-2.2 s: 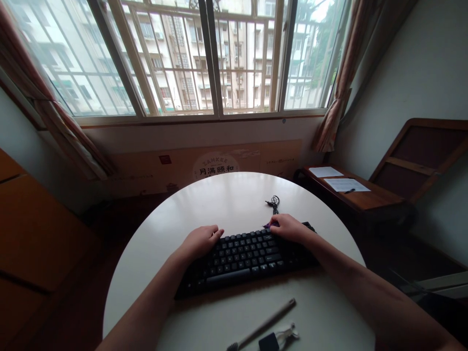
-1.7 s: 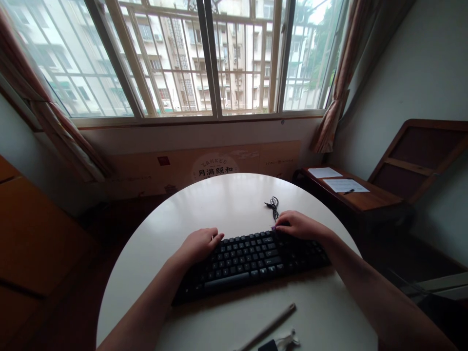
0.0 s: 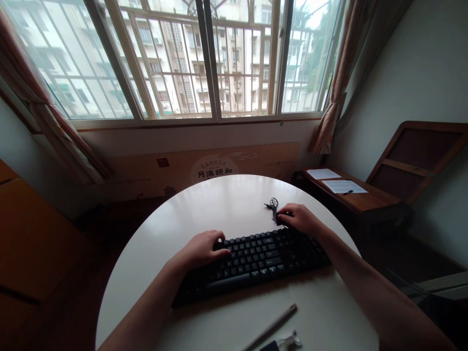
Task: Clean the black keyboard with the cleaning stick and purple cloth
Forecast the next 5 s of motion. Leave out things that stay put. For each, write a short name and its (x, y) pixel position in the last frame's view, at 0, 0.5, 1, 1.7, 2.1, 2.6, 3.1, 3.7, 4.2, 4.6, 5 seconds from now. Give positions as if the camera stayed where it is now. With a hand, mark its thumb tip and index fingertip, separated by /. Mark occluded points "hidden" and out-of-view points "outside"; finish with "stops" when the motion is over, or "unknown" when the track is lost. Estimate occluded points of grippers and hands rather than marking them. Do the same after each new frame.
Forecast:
right hand: (279, 217)/(277, 217) (280, 228)/(277, 231) (282, 232)/(278, 232) (279, 230)/(277, 231) (281, 230)/(279, 231) (281, 232)/(277, 232) (279, 228)/(278, 232) (280, 232)/(276, 230) (280, 233)/(275, 230) (280, 231)/(277, 230) (280, 231)/(274, 226)

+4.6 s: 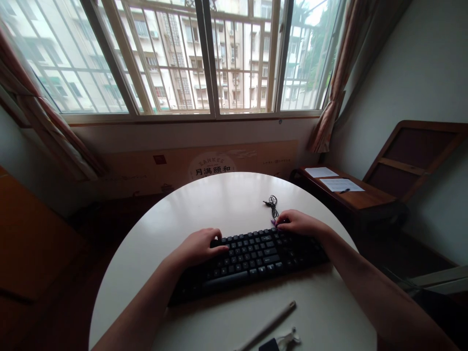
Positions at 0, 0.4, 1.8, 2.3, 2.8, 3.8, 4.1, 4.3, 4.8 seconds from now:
purple cloth: (276, 224) (274, 225) (291, 215) (285, 224) (282, 221) stops
right hand: (279, 228)/(276, 228) (278, 229)/(272, 224) (289, 209)/(286, 210) (288, 229)/(283, 228) (287, 226)/(282, 227) (284, 228)/(278, 227) (285, 230)/(282, 228) stops

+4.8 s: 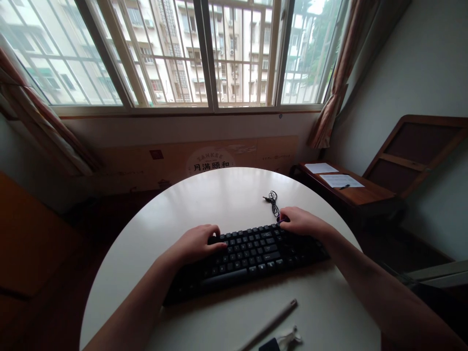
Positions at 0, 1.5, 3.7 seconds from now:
purple cloth: (281, 220) (303, 215) hidden
left hand: (226, 245)/(219, 240) (225, 243)/(219, 239) (169, 212)/(178, 222)
right hand: (283, 224)/(283, 224) (303, 219)/(302, 218) unknown

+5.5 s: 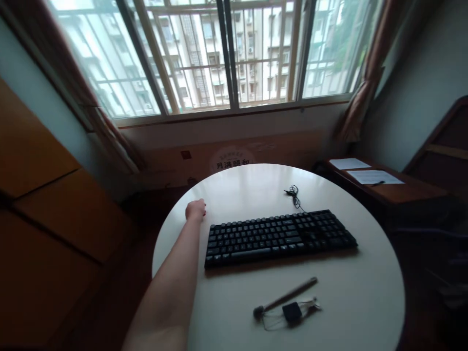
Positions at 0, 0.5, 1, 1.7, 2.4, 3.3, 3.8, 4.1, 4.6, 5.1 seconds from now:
purple cloth: hidden hidden (296, 201) (275, 213) (262, 210) (263, 207) (262, 208) (262, 211) (206, 201) (209, 231)
left hand: (209, 203)/(206, 203) (218, 207)/(216, 212) (234, 198)/(233, 204) (274, 209)/(274, 214) (255, 207)/(257, 199) (259, 201)/(254, 199) (257, 200)/(253, 202) (258, 205)/(251, 192) (206, 208)/(210, 203) (217, 221)/(216, 225)

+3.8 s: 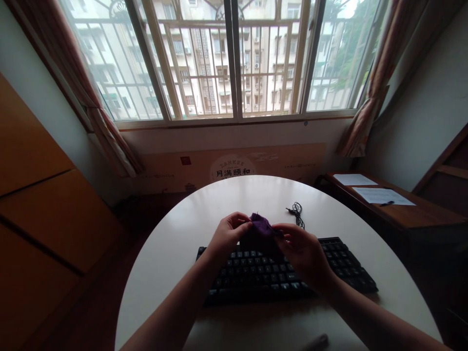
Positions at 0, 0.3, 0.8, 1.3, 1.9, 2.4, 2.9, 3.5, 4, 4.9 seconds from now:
purple cloth: (261, 234) (260, 238) (197, 218) (197, 256) (198, 257) (196, 254) (206, 251) (216, 248) (221, 244) (235, 242)
left hand: (255, 223)/(251, 224) (257, 231)/(250, 212) (196, 227)/(202, 221) (207, 244)/(206, 248) (204, 252)/(207, 252) (202, 256)/(207, 256) (213, 251)/(211, 250) (215, 255)/(219, 249) (220, 247)/(221, 246) (234, 246)/(231, 247)
right hand: (276, 239)/(271, 230) (276, 237)/(273, 225) (288, 228)/(283, 219) (306, 224)/(300, 223) (306, 230)/(300, 225) (317, 230)/(312, 231) (313, 230)/(308, 231) stops

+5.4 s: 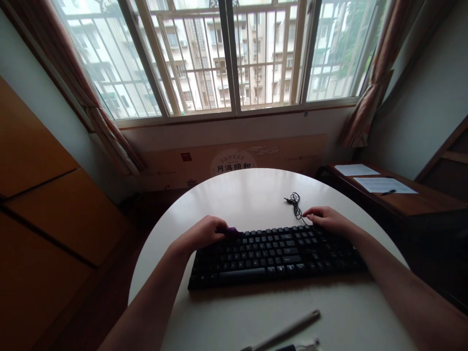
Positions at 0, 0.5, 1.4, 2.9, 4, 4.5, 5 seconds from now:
purple cloth: (229, 233) (225, 234) (248, 232) (296, 220) (269, 232) (276, 229) (284, 222)
left hand: (226, 238)/(229, 237) (226, 234)/(228, 235) (241, 235)/(243, 237) (300, 227)/(292, 226) unknown
right hand: (306, 217)/(302, 218) (306, 216)/(302, 218) (305, 217)/(300, 217) (304, 208)/(299, 213) (279, 238)/(278, 226) (292, 221)/(287, 218) (297, 216)/(291, 209)

